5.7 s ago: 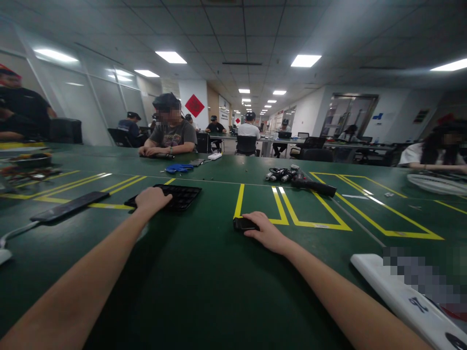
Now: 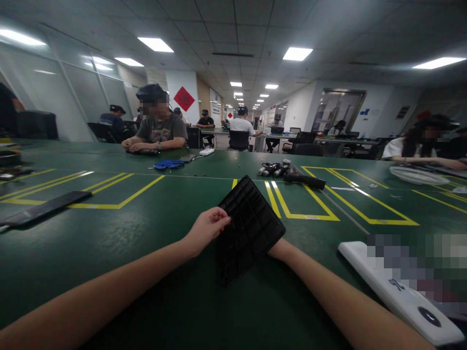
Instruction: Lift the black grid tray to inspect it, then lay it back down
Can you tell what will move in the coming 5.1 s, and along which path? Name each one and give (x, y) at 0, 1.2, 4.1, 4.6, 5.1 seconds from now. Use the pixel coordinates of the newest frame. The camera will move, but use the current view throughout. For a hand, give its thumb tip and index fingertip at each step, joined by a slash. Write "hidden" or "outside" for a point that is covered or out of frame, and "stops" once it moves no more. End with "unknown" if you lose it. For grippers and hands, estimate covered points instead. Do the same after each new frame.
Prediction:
black grid tray: (248, 227) (247, 227) (248, 226) (243, 215) (150, 190)
left hand: (231, 220)/(228, 223) (231, 224)/(225, 232) (223, 216)/(221, 215) (229, 215)/(226, 208) (164, 190)/(149, 193)

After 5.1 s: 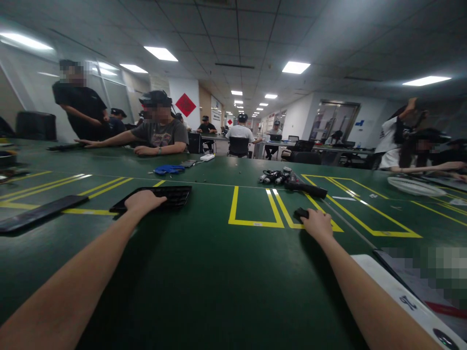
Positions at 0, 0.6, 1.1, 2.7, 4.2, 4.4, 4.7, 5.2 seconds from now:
black grid tray: (156, 198) (154, 200) (154, 200) (171, 197) (257, 233) stops
left hand: (169, 198)/(153, 200) (202, 215)/(215, 208) (234, 248)/(238, 231) (176, 198)/(167, 202) (230, 218)/(230, 222) (236, 223)/(234, 223) (239, 223)/(235, 226) (238, 228)/(235, 233)
right hand: (304, 216)/(307, 214) (258, 233)/(261, 221) (301, 212)/(306, 203) (295, 214)/(297, 205) unknown

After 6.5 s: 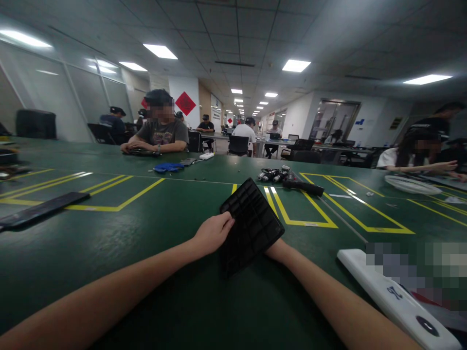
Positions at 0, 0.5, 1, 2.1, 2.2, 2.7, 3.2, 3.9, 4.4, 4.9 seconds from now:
black grid tray: (249, 227) (249, 226) (249, 226) (157, 200) (150, 198) (150, 198) (150, 198) (150, 198) (151, 198) (159, 196)
left hand: (234, 220)/(229, 229) (233, 221)/(233, 223) (229, 214)/(227, 216) unknown
right hand: (248, 231)/(240, 218) (248, 231)/(241, 221) (247, 229)/(238, 220) (300, 213)/(303, 207) (293, 210)/(297, 201) (239, 235)/(241, 221) (242, 234)/(243, 221) (298, 214)/(302, 210) (296, 215)/(300, 211) (292, 212)/(294, 206)

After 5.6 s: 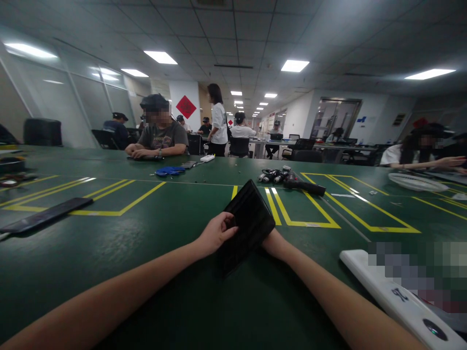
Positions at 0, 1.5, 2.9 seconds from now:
left hand: (239, 229)/(236, 220) (233, 226)/(233, 230) (227, 219)/(228, 218)

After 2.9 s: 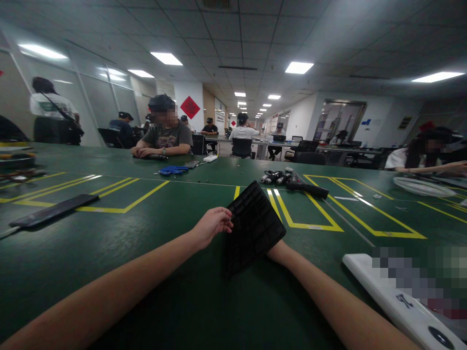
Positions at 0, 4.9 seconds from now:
black grid tray: (252, 227) (198, 193)
left hand: (230, 218)/(231, 217) (194, 198)/(187, 203)
right hand: (249, 229)/(243, 218) (273, 215)/(274, 206)

